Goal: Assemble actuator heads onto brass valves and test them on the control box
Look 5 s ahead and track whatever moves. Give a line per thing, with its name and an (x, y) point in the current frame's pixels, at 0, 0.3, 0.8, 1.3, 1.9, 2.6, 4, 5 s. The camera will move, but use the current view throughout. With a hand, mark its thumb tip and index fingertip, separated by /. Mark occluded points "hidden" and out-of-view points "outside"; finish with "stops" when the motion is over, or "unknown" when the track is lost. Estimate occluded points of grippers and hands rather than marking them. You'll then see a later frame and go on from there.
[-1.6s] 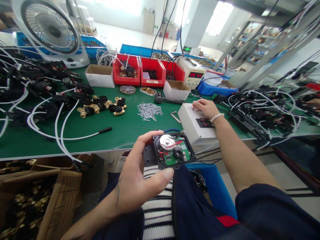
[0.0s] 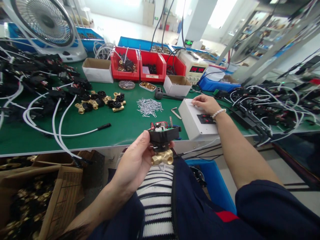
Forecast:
left hand: (148, 131)/(163, 129) (147, 133)/(165, 135) (146, 135)/(164, 138) (147, 133)/(167, 138) (147, 127)/(167, 136) (151, 131)/(166, 137) (148, 134)/(162, 136) (145, 134)/(162, 136)
right hand: (189, 103)/(192, 103) (189, 103)/(191, 103) (192, 96)/(193, 103) (193, 93)/(194, 104) (193, 90)/(195, 102) (196, 91)/(193, 94) (196, 90)/(192, 103) (192, 93)/(192, 102)

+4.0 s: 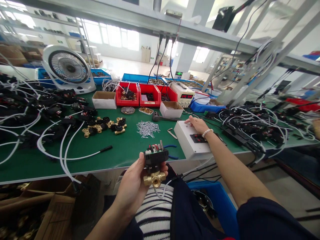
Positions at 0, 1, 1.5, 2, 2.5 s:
right hand: (186, 114)/(184, 124) (183, 117)/(184, 124) (183, 118)/(184, 124) stops

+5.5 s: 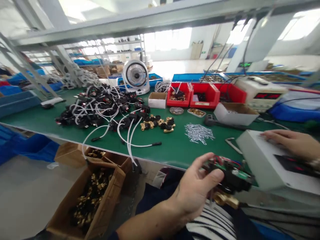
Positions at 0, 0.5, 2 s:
black actuator assembled on brass valve: (227, 181) (223, 179) (208, 168)
left hand: (228, 170)/(214, 156) (215, 164)/(219, 165) (196, 153)/(207, 157)

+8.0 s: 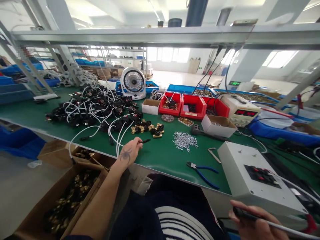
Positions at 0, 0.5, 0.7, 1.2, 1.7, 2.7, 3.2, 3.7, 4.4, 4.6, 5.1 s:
black actuator head with white cable: (118, 125) (115, 127) (128, 140) (140, 148) (140, 148) (140, 148) (146, 150) (176, 161) (217, 185) (232, 200) (235, 210)
white test lead with black connector: (231, 216) (238, 211) (240, 210) (242, 210) (239, 207) (236, 204) hidden hidden hidden hidden hidden
left hand: (142, 141)/(140, 143) (154, 142)/(156, 142) (189, 174)/(191, 171) (208, 195)/(210, 190) (206, 194)/(209, 190) (123, 136)/(121, 134) (144, 151)/(138, 140) (169, 161)/(171, 155) (210, 199)/(217, 198) (210, 208)/(208, 192) (200, 197)/(205, 195)

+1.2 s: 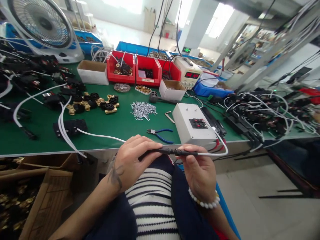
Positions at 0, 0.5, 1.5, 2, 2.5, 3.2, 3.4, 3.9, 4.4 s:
black actuator head with white cable: (71, 128) (73, 128) (73, 128) (88, 128) (125, 131) (158, 142) (170, 152) (173, 160) (167, 166)
left hand: (161, 151)/(162, 147) (159, 151)/(161, 148) (51, 119)/(49, 117) (94, 131)/(83, 120) (127, 134)/(128, 127) (161, 155)/(164, 152) (159, 164)/(154, 151) (151, 157)/(154, 154) (157, 168)/(161, 149)
right hand: (189, 154)/(188, 149) (183, 152)/(180, 147) (182, 146)/(181, 144) (172, 164)/(176, 175) (185, 108)/(184, 108) (184, 141)/(156, 125) (191, 139)/(157, 132) (204, 144)/(160, 140) (195, 149)/(149, 143)

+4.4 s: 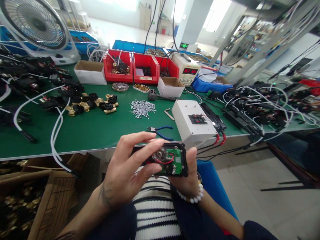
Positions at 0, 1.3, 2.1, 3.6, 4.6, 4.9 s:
black actuator head with white cable: (167, 159) (140, 132) (131, 129) stops
brass valve with round black mount: (74, 109) (75, 109) (150, 145) (141, 145) stops
blue-handled cutting pliers: (159, 131) (159, 131) (159, 131) (169, 131) (174, 157) (170, 158)
left hand: (158, 163)/(161, 145) (89, 110)/(83, 106) (161, 154)/(152, 133) (145, 140)/(153, 139) (157, 150)/(152, 133) (157, 154)/(150, 131)
right hand: (195, 143)/(149, 140) (141, 140)/(150, 126) (152, 154)/(149, 141) (180, 130)/(169, 144) (164, 147)/(160, 161) (161, 148)/(160, 166)

